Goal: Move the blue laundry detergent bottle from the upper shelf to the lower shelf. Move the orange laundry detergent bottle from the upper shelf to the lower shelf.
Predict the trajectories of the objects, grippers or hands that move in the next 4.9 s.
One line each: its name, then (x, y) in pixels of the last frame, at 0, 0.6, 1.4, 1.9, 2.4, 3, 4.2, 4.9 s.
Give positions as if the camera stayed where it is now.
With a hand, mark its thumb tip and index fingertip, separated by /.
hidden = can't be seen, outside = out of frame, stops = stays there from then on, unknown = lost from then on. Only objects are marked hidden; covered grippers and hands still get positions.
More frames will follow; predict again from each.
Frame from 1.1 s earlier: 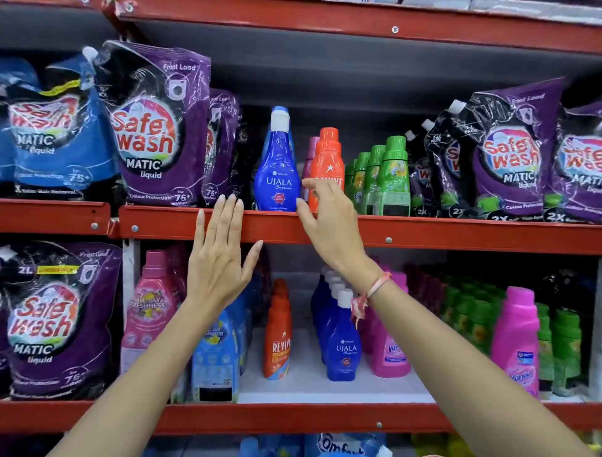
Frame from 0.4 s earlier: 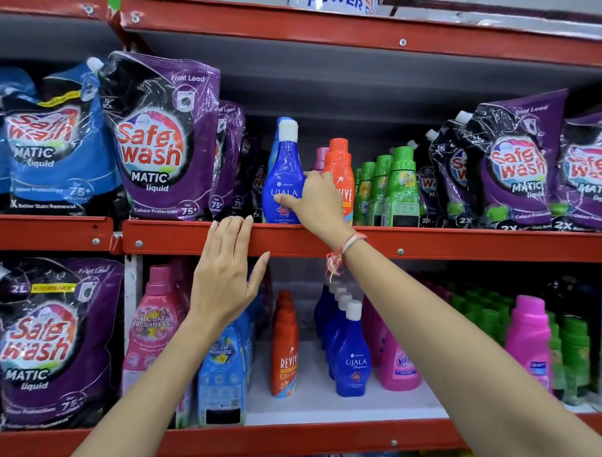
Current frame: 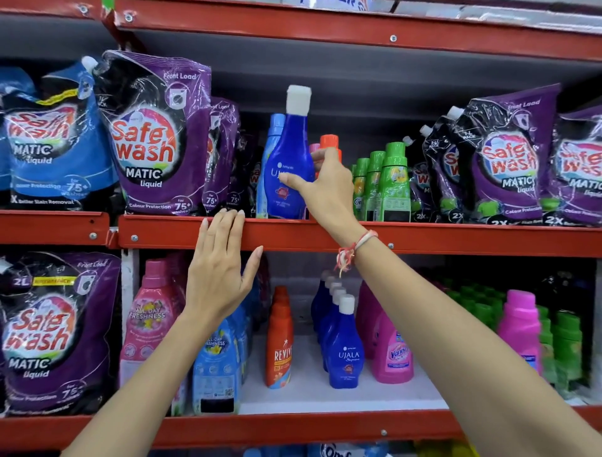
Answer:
dark blue Ujala bottle: (290, 162) (350, 263) (361, 361) stops
orange Revive bottle: (328, 165) (328, 165) (328, 165) (328, 165) (328, 165) (341, 172) (291, 363) (285, 365)
left hand: (256, 244)/(237, 212) (285, 345)/(266, 309) (290, 420)/(264, 397) (287, 429)/(263, 400) (287, 427)/(263, 415) (287, 430)/(262, 418) (287, 421)/(254, 405) (290, 426)/(253, 407)
right hand: (281, 174)/(309, 161) (340, 277)/(366, 261) (351, 373)/(375, 357) (368, 333)/(379, 330) (343, 201)/(360, 191) (327, 182)/(340, 189) (281, 379)/(305, 361) (318, 387)/(323, 376)

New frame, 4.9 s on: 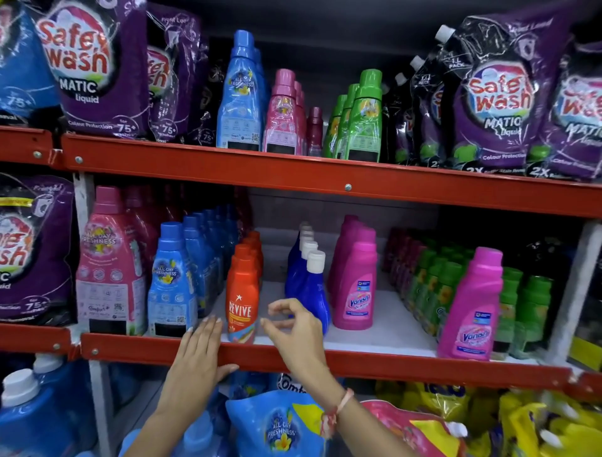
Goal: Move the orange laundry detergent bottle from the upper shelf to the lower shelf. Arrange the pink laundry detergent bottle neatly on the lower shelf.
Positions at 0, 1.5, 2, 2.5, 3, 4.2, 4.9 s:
pink Vanish bottle: (474, 307) (369, 295) stops
left hand: (237, 354)/(209, 337) (246, 360)/(206, 344) (245, 361)/(209, 344) (224, 298)/(223, 291) (213, 298)/(237, 301) (278, 291)/(287, 297) (302, 298)/(317, 306)
right hand: (261, 321)/(268, 311) (348, 313)/(390, 302) (350, 319)/(379, 298) (251, 311)/(271, 300) (246, 288)/(239, 304) (328, 298)/(311, 319) (401, 291)/(385, 291)

